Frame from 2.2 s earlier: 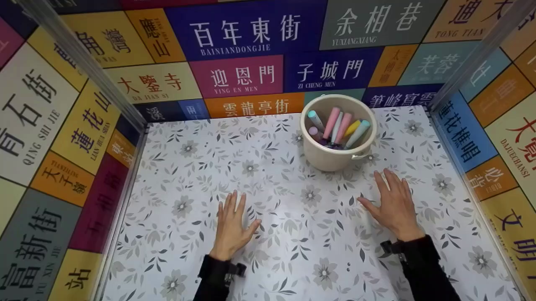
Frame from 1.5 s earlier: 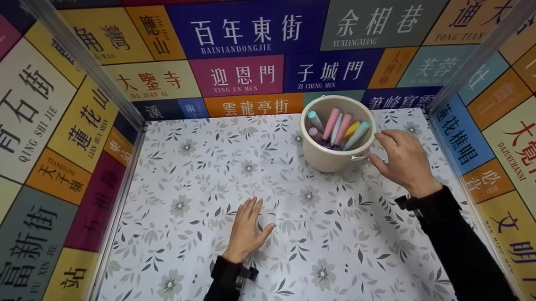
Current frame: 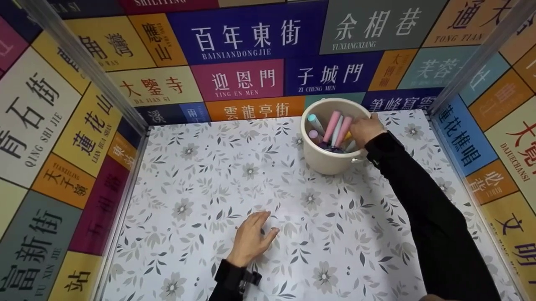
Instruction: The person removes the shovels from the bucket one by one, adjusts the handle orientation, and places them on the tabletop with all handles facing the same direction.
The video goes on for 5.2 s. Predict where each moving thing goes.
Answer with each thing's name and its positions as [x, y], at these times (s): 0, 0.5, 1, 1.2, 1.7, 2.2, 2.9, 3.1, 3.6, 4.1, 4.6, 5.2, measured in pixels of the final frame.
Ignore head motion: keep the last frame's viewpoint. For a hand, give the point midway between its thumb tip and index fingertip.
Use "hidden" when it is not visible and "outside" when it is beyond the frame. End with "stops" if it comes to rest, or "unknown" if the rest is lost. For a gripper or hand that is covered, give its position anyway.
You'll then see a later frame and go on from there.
light blue toy shovel: hidden hidden hidden hidden [355, 137] [370, 127] [385, 153] [391, 163] [406, 179] [414, 192] stops
left hand: [280, 216] [280, 218] [279, 219] [277, 219] [263, 217] [249, 216] [246, 216] [247, 215] [271, 214] [283, 217] stops

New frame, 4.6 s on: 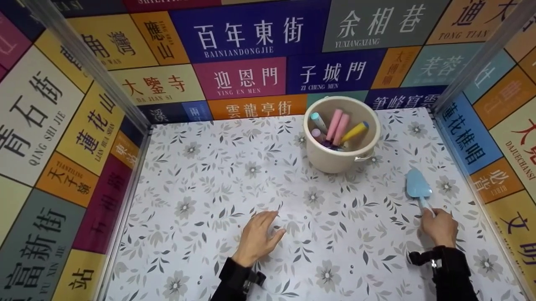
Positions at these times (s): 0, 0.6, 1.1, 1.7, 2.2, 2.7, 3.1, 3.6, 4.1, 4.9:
left hand: [287, 216] [288, 217] [288, 217] [277, 218] [263, 217] [257, 218] stops
right hand: [433, 205] [432, 199] [430, 201] [420, 192] [412, 177] [405, 143] [366, 125] [331, 128] [322, 131] [323, 132]

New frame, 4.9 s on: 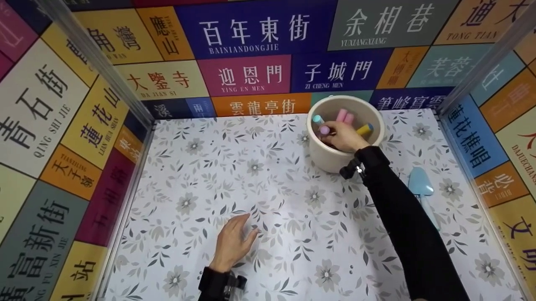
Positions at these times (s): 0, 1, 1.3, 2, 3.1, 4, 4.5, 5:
purple toy shovel with pink handle: [325, 134] [343, 124] [343, 132] [316, 163] [276, 212] [263, 198] [265, 195] [277, 195]
left hand: [259, 218] [288, 209] [289, 204] [272, 186] [270, 191] [253, 183] [253, 183] [268, 183]
right hand: [326, 131] [344, 118] [346, 126] [327, 175] [288, 237] [302, 206] [312, 184] [292, 196]

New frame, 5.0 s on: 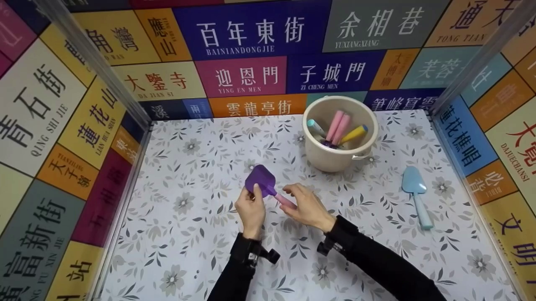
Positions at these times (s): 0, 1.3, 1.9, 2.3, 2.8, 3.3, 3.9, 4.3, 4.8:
purple toy shovel with pink handle: [273, 192] [282, 193] [322, 187] [358, 189] [398, 184] [392, 193] [382, 197] stops
left hand: [264, 181] [271, 183] [258, 194] [241, 202] [234, 206] [233, 210] stops
right hand: [288, 194] [294, 196] [332, 191] [367, 194] [401, 191] [397, 199] [388, 203] stops

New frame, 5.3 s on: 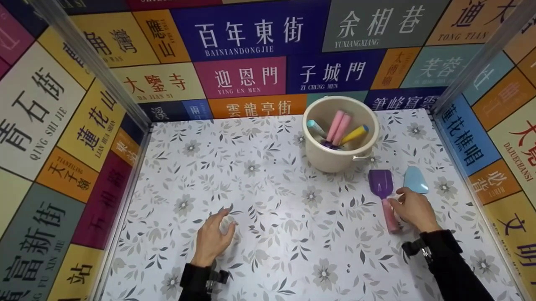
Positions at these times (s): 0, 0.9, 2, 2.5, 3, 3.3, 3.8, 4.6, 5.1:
purple toy shovel with pink handle: [341, 130] [341, 130] [338, 136] [336, 139] [336, 140] [333, 142] [337, 142] [343, 141] [358, 135]
left hand: [237, 212] [260, 206] [288, 214] [294, 217] [295, 219] [295, 219] [296, 220] [291, 216] [273, 212]
right hand: [397, 192] [395, 157] [348, 130] [348, 131] [347, 130] [345, 133] [347, 138] [356, 133] [371, 130]

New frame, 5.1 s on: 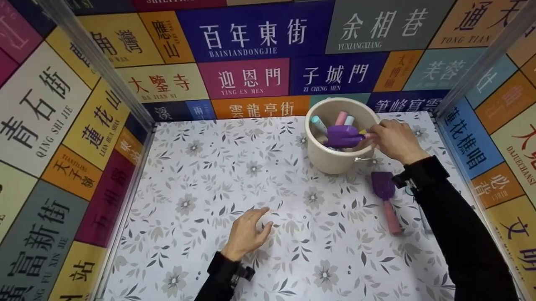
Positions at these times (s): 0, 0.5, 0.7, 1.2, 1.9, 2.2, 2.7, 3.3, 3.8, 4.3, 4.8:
purple toy shovel with pink handle: [360, 137] [377, 149] [377, 157] [355, 174] [314, 205] [308, 209] [307, 209] [299, 207] [300, 210] [301, 210] [310, 201]
left hand: [275, 212] [266, 211] [263, 211] [270, 200] [292, 199] [293, 204] [292, 204] [285, 205] [288, 208] [288, 207] [285, 197]
right hand: [373, 131] [393, 149] [392, 159] [369, 175] [325, 204] [317, 209] [319, 205] [319, 205] [312, 208] [311, 208] [322, 202]

